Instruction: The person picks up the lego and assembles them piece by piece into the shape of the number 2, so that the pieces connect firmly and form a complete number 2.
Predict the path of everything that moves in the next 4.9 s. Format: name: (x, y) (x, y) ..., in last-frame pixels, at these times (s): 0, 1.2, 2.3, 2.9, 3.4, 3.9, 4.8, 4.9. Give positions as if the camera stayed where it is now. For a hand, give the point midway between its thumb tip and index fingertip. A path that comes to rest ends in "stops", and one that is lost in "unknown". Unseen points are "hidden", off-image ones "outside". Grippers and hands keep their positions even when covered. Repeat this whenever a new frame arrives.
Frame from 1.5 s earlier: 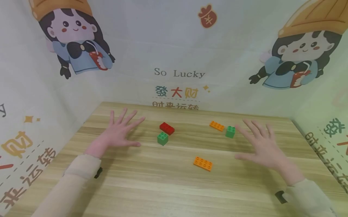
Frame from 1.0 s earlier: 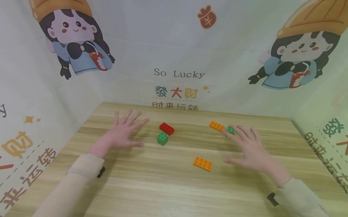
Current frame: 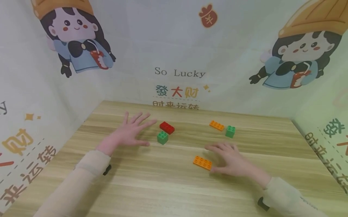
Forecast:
flat orange lego plate: (203, 163) (199, 161) (196, 155) (191, 153) stops
green square lego brick: (163, 137) (163, 137) (163, 137) (163, 138) (163, 139) (162, 141) (171, 141) (172, 142)
left hand: (151, 130) (157, 132) (161, 133) (161, 135) (160, 135) (160, 137) (168, 137) (169, 138)
right hand: (201, 154) (197, 158) (195, 153) (191, 150) stops

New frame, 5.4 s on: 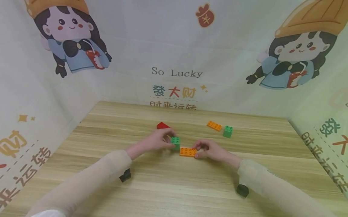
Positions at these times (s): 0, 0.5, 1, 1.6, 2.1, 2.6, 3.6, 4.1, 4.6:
green square lego brick: (175, 143) (178, 145) (180, 144) (182, 146) stops
left hand: (172, 140) (175, 141) (177, 141) stops

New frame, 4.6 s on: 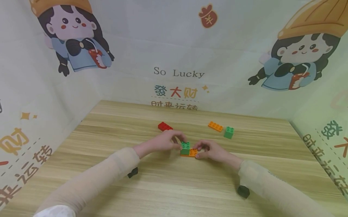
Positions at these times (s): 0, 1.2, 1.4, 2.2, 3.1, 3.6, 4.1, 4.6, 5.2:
left hand: (180, 142) (180, 143) (180, 143) (182, 143) (181, 144) (181, 144) (181, 144) (181, 144) (181, 134)

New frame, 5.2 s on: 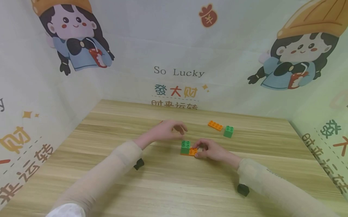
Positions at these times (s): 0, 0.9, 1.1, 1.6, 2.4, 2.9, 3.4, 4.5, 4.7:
red rectangular lego brick: (164, 125) (164, 125) (164, 125) (166, 127) (167, 129) (169, 129) (172, 128) (182, 133) (183, 135)
left hand: (181, 133) (168, 121) (165, 120) (163, 123) (162, 126) (164, 126) (167, 126) (175, 132) (176, 133)

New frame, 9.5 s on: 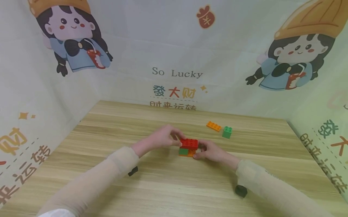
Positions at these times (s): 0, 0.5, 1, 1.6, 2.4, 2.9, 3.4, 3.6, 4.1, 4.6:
right hand: (187, 147) (187, 147) (187, 147) (193, 141) (211, 124) (218, 124) (219, 129) (219, 129) (219, 127) (215, 126)

